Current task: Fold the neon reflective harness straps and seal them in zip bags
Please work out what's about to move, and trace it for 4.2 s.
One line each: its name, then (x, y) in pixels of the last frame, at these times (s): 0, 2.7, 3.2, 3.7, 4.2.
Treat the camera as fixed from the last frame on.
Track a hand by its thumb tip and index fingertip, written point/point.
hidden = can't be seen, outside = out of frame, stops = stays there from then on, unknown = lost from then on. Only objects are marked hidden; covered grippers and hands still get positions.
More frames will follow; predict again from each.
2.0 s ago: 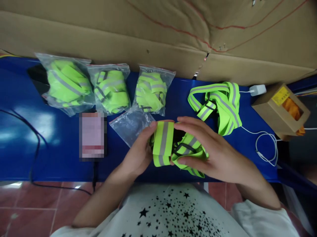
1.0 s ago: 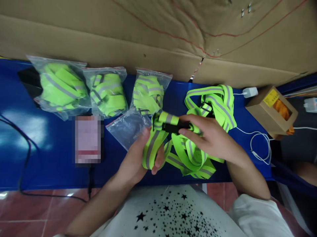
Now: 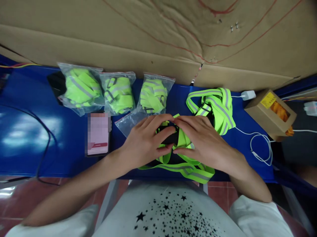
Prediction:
neon reflective harness: (178, 145) (169, 122) (157, 121) (158, 118) hidden
left hand: (171, 144)/(175, 134) (143, 127)/(128, 91) (181, 160)/(182, 118) (191, 154)/(196, 101) unknown
right hand: (174, 148)/(172, 123) (239, 120)/(241, 101) (194, 135)/(180, 117) (180, 136)/(186, 93) unknown

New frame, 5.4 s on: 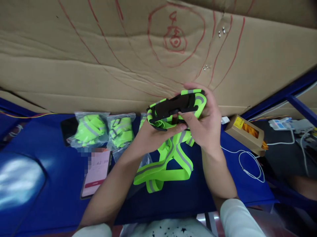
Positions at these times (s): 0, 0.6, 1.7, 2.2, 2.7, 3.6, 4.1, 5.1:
neon reflective harness: (172, 132) (174, 130) (172, 141) (174, 166) (176, 167) (180, 164) (175, 169) (179, 174)
left hand: (188, 124)/(184, 113) (188, 129)/(193, 120) (185, 128)/(188, 120) (171, 155)/(182, 154) (185, 168)/(186, 169) (188, 164)/(190, 164) (180, 163)/(181, 157) (184, 165)/(189, 166)
right hand: (178, 110)/(185, 84) (184, 117)/(190, 93) (180, 121)/(173, 108) (186, 152)/(181, 144) (186, 161)/(188, 151) (186, 163)/(184, 151) (189, 170)/(178, 160) (191, 170)/(180, 162)

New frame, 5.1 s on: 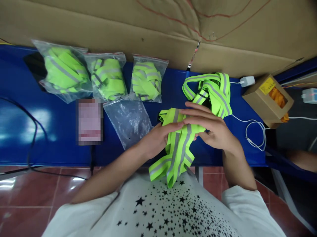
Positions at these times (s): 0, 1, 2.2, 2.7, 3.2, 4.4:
neon reflective harness: (177, 135) (186, 137) (181, 130) (182, 127) (178, 127) (160, 142)
left hand: (186, 126)/(191, 128) (170, 135)/(187, 121) (181, 147)/(181, 107) (178, 140)/(183, 126) (184, 139)/(181, 133) (159, 162)/(161, 133)
right hand: (193, 132)/(182, 122) (193, 136)/(185, 127) (183, 140)/(186, 120) (183, 127)/(187, 112) (182, 131)/(182, 119) (166, 151)/(168, 118)

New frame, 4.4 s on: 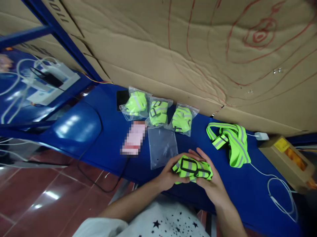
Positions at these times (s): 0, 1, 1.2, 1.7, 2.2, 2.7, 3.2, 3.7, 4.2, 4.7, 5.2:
neon reflective harness: (193, 169) (214, 173) (211, 175) (217, 174) (214, 169) (214, 170) (213, 175) (214, 173) (207, 180) (206, 188) (203, 188)
clear zip bag: (163, 146) (165, 159) (165, 159) (168, 164) (177, 167) (177, 168) (174, 170) (178, 171) (177, 180) (177, 176) (183, 189)
left hand: (195, 185)/(197, 161) (177, 177)/(174, 177) (179, 173)/(175, 158) (189, 175)/(187, 148) (195, 186)/(201, 155) (200, 185)/(200, 154) (200, 186)/(200, 154) (200, 193)/(206, 156) (193, 169)/(204, 163) (197, 176)/(206, 171) (208, 188)/(205, 184)
right hand: (197, 178)/(198, 150) (215, 174)/(223, 168) (211, 178)/(218, 171) (220, 177)/(224, 170) (217, 168)/(217, 159) (216, 169)/(217, 160) (212, 177)/(214, 170) (211, 178)/(209, 166) (211, 189)/(202, 179) (209, 187)/(200, 181) (195, 187)/(205, 182)

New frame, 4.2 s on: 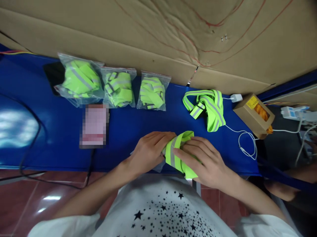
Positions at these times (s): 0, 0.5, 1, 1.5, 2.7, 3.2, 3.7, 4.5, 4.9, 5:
neon reflective harness: (181, 153) (180, 159) (178, 159) (171, 156) (170, 145) (169, 141) (170, 142) (170, 144) stops
clear zip bag: (154, 159) (153, 155) (161, 165) (168, 166) (169, 144) (168, 141) (169, 141) (168, 143) stops
left hand: (168, 145)/(177, 137) (172, 151)/(180, 143) (184, 159)/(181, 156) (185, 158)/(181, 147) (167, 124)/(171, 121) (162, 117)/(168, 119) (170, 128)/(171, 117) (167, 122)/(172, 122) (169, 125)/(174, 123) (170, 125)/(175, 124)
right hand: (185, 160)/(174, 153) (183, 158)/(174, 155) (169, 162)/(180, 154) (183, 155)/(173, 144) (186, 126)/(185, 128) (187, 125)/(188, 127) (187, 123)/(187, 126) (183, 127)/(184, 129) (181, 129)/(183, 130) (181, 129)/(182, 130)

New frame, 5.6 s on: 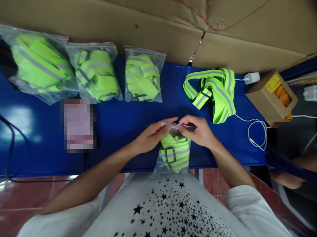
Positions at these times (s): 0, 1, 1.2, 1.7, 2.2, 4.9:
neon reflective harness: (175, 151) (170, 157) (158, 141) (141, 120) stops
clear zip bag: (173, 149) (169, 154) (159, 137) (141, 113) stops
neon reflective harness: (212, 92) (212, 92) (211, 90) (221, 98) (193, 121) (164, 126)
left hand: (173, 126)/(179, 121) (166, 123)/(165, 127) (142, 104)/(147, 110) (182, 130)/(184, 112) (195, 142)/(198, 126) (108, 145)/(126, 126)
right hand: (178, 128)/(179, 128) (184, 122)/(180, 118) (206, 103)/(215, 86) (238, 100)/(225, 96) (198, 134)/(192, 141) (256, 134)/(274, 113)

